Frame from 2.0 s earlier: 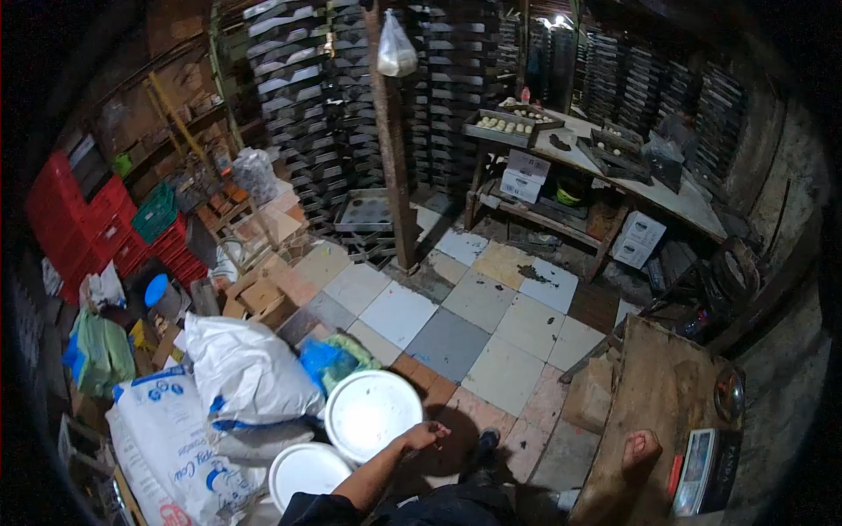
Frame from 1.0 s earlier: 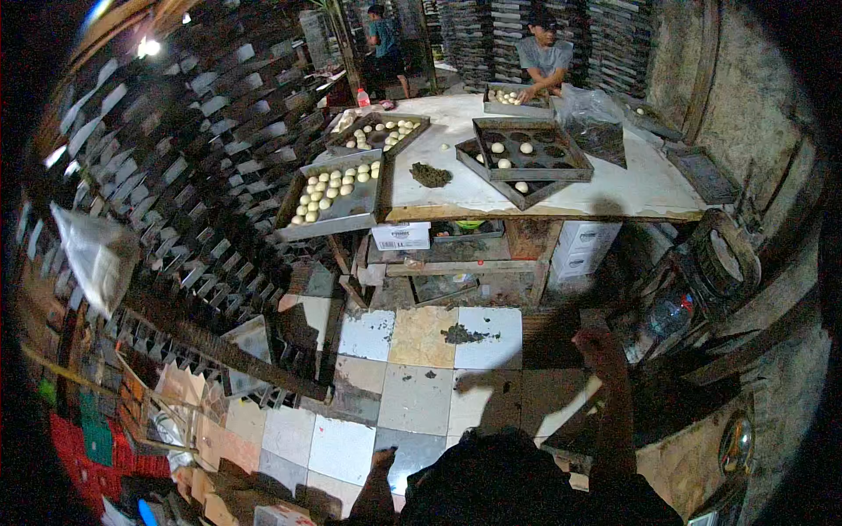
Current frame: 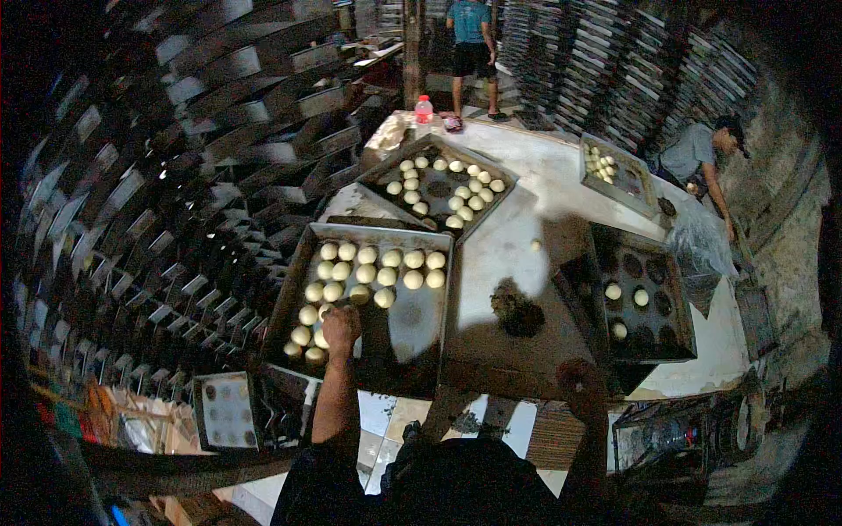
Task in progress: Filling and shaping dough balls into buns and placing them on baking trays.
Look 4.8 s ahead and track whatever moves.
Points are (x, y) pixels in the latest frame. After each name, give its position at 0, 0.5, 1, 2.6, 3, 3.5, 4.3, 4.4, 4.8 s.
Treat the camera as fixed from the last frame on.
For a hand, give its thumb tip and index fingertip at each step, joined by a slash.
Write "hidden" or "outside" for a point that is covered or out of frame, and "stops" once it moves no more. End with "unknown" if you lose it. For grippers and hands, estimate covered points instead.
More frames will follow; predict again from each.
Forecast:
pale dough ball: (328, 313) (540, 332) (540, 393) (509, 328) (492, 320) (383, 476) (515, 481) (562, 444) (594, 389)
left hand: (325, 321)/(321, 325) (538, 358)/(522, 304) (538, 400)/(514, 366) (500, 332)/(498, 329) (498, 333)/(475, 310) (398, 480)/(390, 447) (523, 491)/(515, 470) (578, 456)/(541, 427) (619, 374)/(605, 371)
right hand: (551, 376)/(551, 367) (534, 349)/(530, 329) (535, 384)/(530, 370) (520, 341)/(516, 325) (506, 325)/(508, 315) (403, 455)/(401, 434) (524, 485)/(532, 470) (554, 465)/(569, 448) (653, 380)/(654, 364)

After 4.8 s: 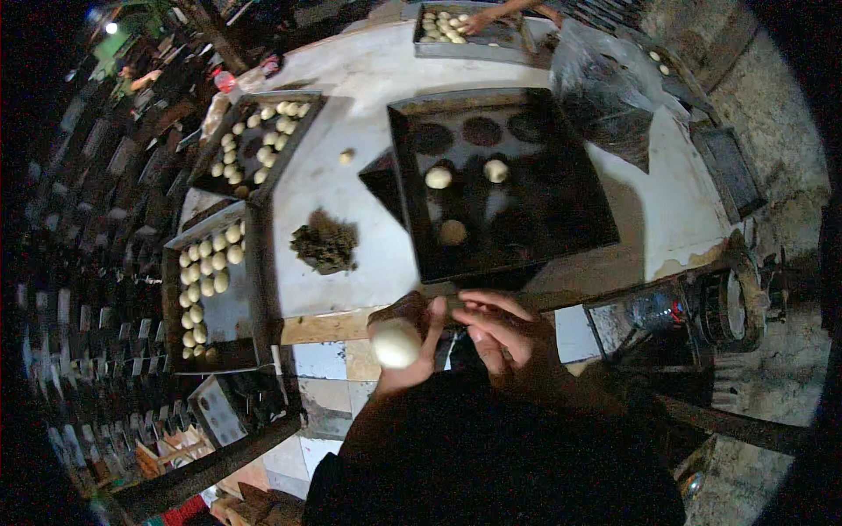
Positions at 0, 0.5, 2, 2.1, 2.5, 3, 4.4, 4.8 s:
pale dough ball: (395, 343) (505, 218) (513, 217) stops
pale dough ball: (221, 281) (221, 281) (414, 356) (389, 348) (340, 325) (315, 309) (314, 345) (252, 391)
left hand: (447, 313)/(436, 307) (444, 318)/(438, 291) (392, 378)/(370, 338) (388, 359)/(386, 334) (321, 333)/(332, 320) (293, 321)/(295, 309) (304, 393)/(304, 345) (257, 405)/(213, 381)
right hand: (471, 336)/(456, 313) (504, 228)/(505, 208) (392, 381)/(385, 354) (387, 351)/(381, 331) (334, 299)/(336, 291) (378, 257)/(378, 243) (335, 374)/(328, 336) (233, 420)/(221, 409)

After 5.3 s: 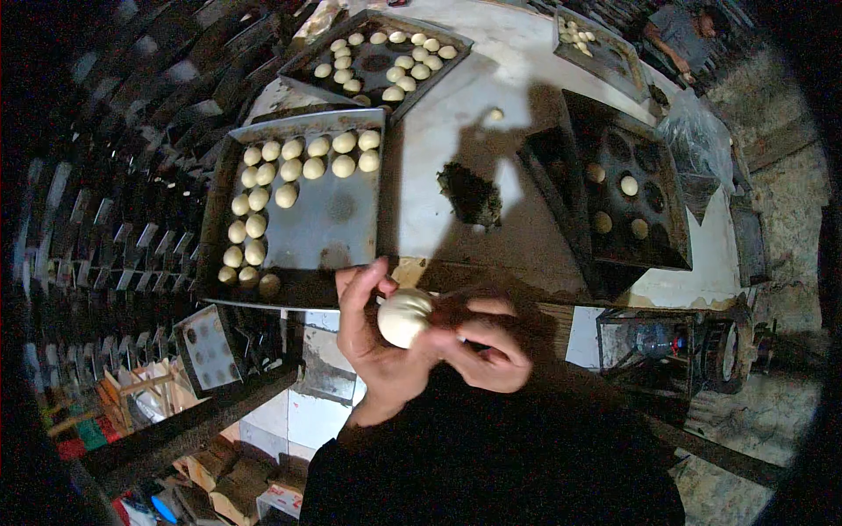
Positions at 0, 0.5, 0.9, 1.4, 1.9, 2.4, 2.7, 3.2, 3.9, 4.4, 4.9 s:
pale dough ball: (405, 318) (524, 268) (582, 127) (584, 132) stops
pale dough ball: (343, 166) (343, 166) (343, 166) (343, 166) (477, 228) (617, 321) (545, 294) (418, 265) (461, 211) (545, 266) (583, 386)
left hand: (454, 338)/(374, 263) (517, 265)/(509, 245) (577, 238)/(564, 201) (346, 203)/(339, 197) (477, 240)/(452, 184) (633, 328)/(629, 292) (557, 288)/(560, 289) (408, 266)/(419, 272) (463, 215)/(471, 209) (562, 298)/(531, 254) (586, 400)/(582, 370)
right hand: (436, 346)/(444, 327) (602, 251)/(592, 224) (602, 128)/(598, 117) (581, 124)/(581, 98) (501, 247)/(494, 236) (634, 324)/(621, 295) (597, 272)/(579, 258) (491, 212)/(493, 195) (471, 236)/(470, 207) (558, 295)/(569, 266) (595, 384)/(591, 352)

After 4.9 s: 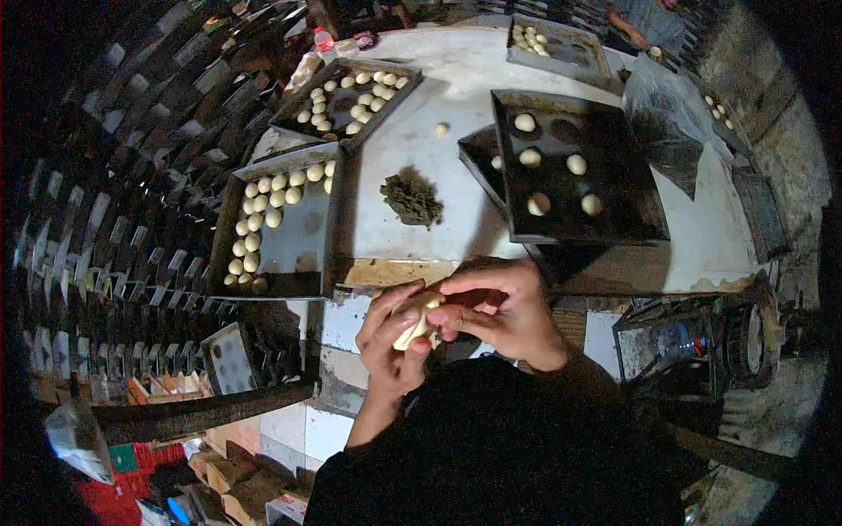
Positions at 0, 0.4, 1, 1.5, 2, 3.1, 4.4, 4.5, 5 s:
pale dough ball: (417, 322) (305, 320) (358, 265) (552, 167) (565, 126) stops
pale dough ball: (329, 185) (329, 185) (329, 185) (329, 185) (329, 185) (486, 290) (377, 215) (393, 221) (430, 226)
left hand: (432, 343)/(419, 308) (277, 331)/(314, 305) (411, 271)/(398, 228) (541, 230)/(540, 215) (378, 226)/(370, 219) (491, 299)/(482, 263) (375, 214)/(389, 212) (393, 227)/(406, 225) (431, 231)/(433, 215)
right hand: (437, 325)/(435, 293) (307, 318)/(298, 288) (398, 272)/(387, 263) (556, 162)/(548, 149) (561, 132)/(557, 110) (489, 292)/(492, 257) (449, 206)/(447, 202) (423, 210)/(423, 202) (453, 234)/(453, 221)

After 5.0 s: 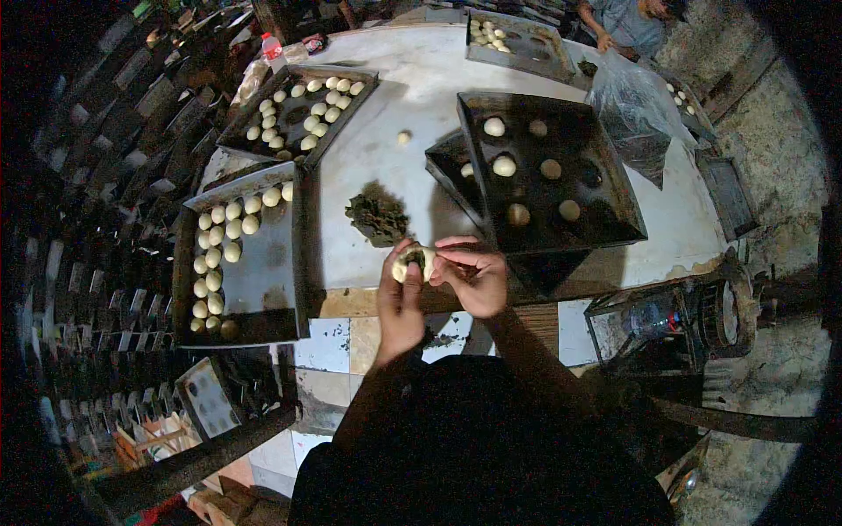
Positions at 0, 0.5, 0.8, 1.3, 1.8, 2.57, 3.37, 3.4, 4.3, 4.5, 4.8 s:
pale dough ball: (413, 263) (419, 353) (377, 347) (308, 333) (452, 268) (586, 163) stops
pale dough ball: (232, 251) (232, 251) (232, 251) (232, 251) (232, 251) (232, 251) (396, 272) (402, 275) (363, 284) (354, 277) (364, 261)
left hand: (412, 266)/(410, 245) (460, 389)/(451, 335) (409, 359)/(385, 330) (296, 348)/(266, 301) (487, 239)/(483, 230) (374, 255)/(368, 246) (409, 280)/(379, 237) (417, 286)/(399, 247) (338, 272)/(359, 273) (348, 290)/(347, 281) (355, 260)/(362, 255)
right hand: (436, 267)/(435, 252) (476, 352)/(471, 329) (399, 381)/(392, 353) (312, 347)/(297, 322) (511, 262)/(510, 229) (546, 195)/(548, 167) (406, 296)/(400, 254) (413, 311)/(407, 264) (405, 252)/(406, 232) (418, 263)/(416, 248) (424, 264)/(422, 244)

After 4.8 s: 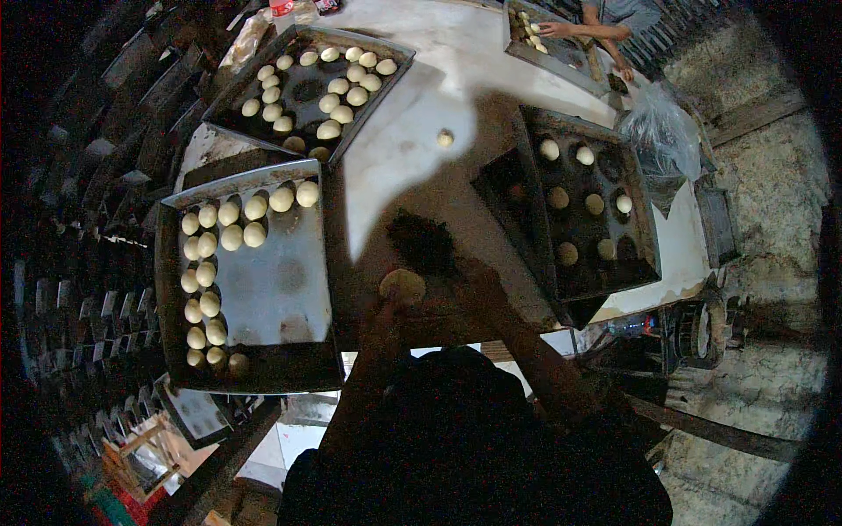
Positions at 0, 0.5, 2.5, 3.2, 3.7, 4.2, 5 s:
pale dough ball: (403, 287) (438, 292) (548, 340) (622, 246) (628, 244) stops
pale dough ball: (254, 234) (254, 234) hidden hidden (247, 237) (567, 369) (495, 366)
left hand: (400, 291)/(401, 279) (454, 308)/(444, 290) (581, 312)/(558, 294) (550, 296)/(543, 275) (249, 246)/(238, 249) (550, 362)/(530, 318) (463, 351)/(465, 334)
right hand: (459, 285)/(456, 262) (459, 306)/(453, 290) (619, 343)/(616, 327) (615, 266)/(620, 237) (585, 276)/(584, 261) (546, 372)/(541, 333) (500, 324)/(478, 307)

